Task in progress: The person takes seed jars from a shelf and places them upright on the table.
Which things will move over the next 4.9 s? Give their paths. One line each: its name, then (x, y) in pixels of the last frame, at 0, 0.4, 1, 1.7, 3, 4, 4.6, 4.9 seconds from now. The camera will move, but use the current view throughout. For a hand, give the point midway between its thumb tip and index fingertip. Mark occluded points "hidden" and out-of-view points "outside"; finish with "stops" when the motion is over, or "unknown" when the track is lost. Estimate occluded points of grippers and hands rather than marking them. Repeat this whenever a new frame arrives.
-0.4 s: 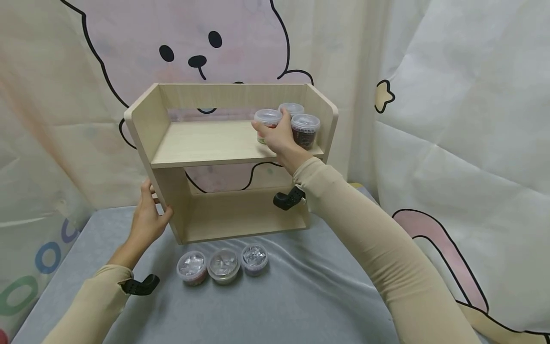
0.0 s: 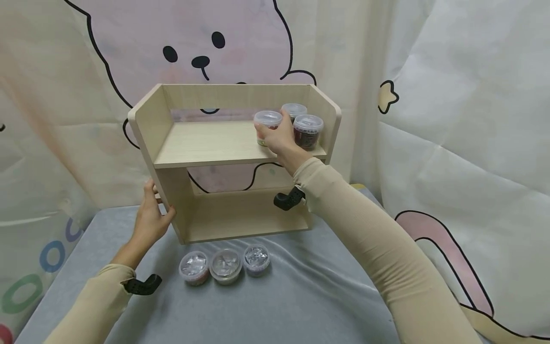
clear seed jar with red label: (268, 128) (267, 130) (261, 134) (269, 149) (278, 197) (282, 236) (282, 249) (281, 252)
right hand: (273, 113) (270, 116) (262, 122) (271, 139) (282, 193) (284, 234) (283, 247) (283, 251)

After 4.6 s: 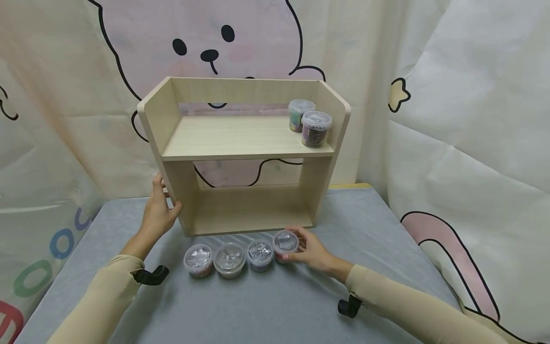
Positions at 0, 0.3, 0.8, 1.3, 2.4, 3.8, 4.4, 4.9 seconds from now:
right hand: (288, 244) (288, 248) (289, 249) (290, 234) (318, 163) (320, 115) (315, 115) (313, 117)

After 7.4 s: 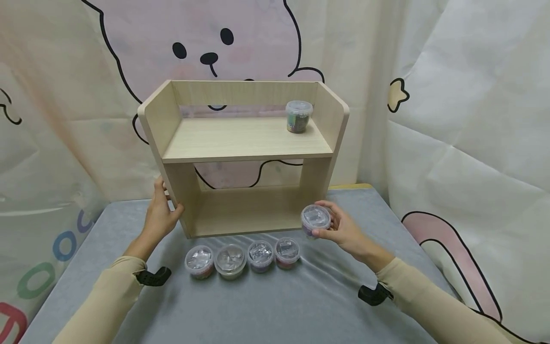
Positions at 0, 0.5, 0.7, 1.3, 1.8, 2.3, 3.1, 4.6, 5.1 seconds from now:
clear seed jar with purple label: (315, 221) (315, 236) (314, 241) (313, 248) stops
right hand: (318, 219) (318, 234) (317, 239) (316, 247) (314, 248) (318, 233) (311, 190) (309, 103) (304, 103)

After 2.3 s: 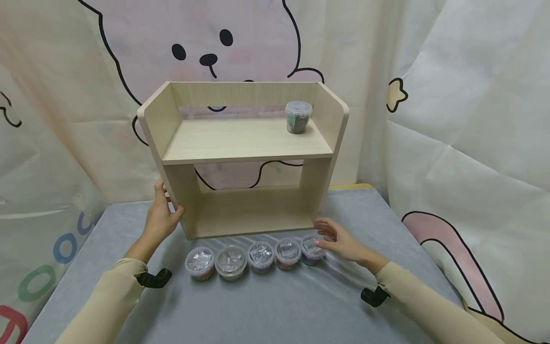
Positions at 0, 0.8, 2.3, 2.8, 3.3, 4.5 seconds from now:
right hand: (319, 233) (311, 190) (309, 103) (304, 104) (303, 107) (295, 112)

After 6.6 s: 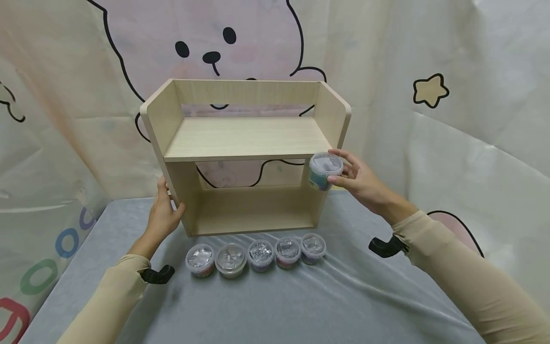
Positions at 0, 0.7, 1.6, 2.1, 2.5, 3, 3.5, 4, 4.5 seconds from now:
clear seed jar with green label: (325, 171) (331, 198) (339, 228) (339, 240) (339, 245) stops
left hand: (178, 189) (178, 188) (178, 189) (178, 188) (178, 188) (178, 188) (178, 188) (179, 190) (179, 201)
right hand: (332, 166) (338, 194) (347, 227) (345, 238) (345, 243) (345, 247) (345, 247) (345, 244) (352, 232)

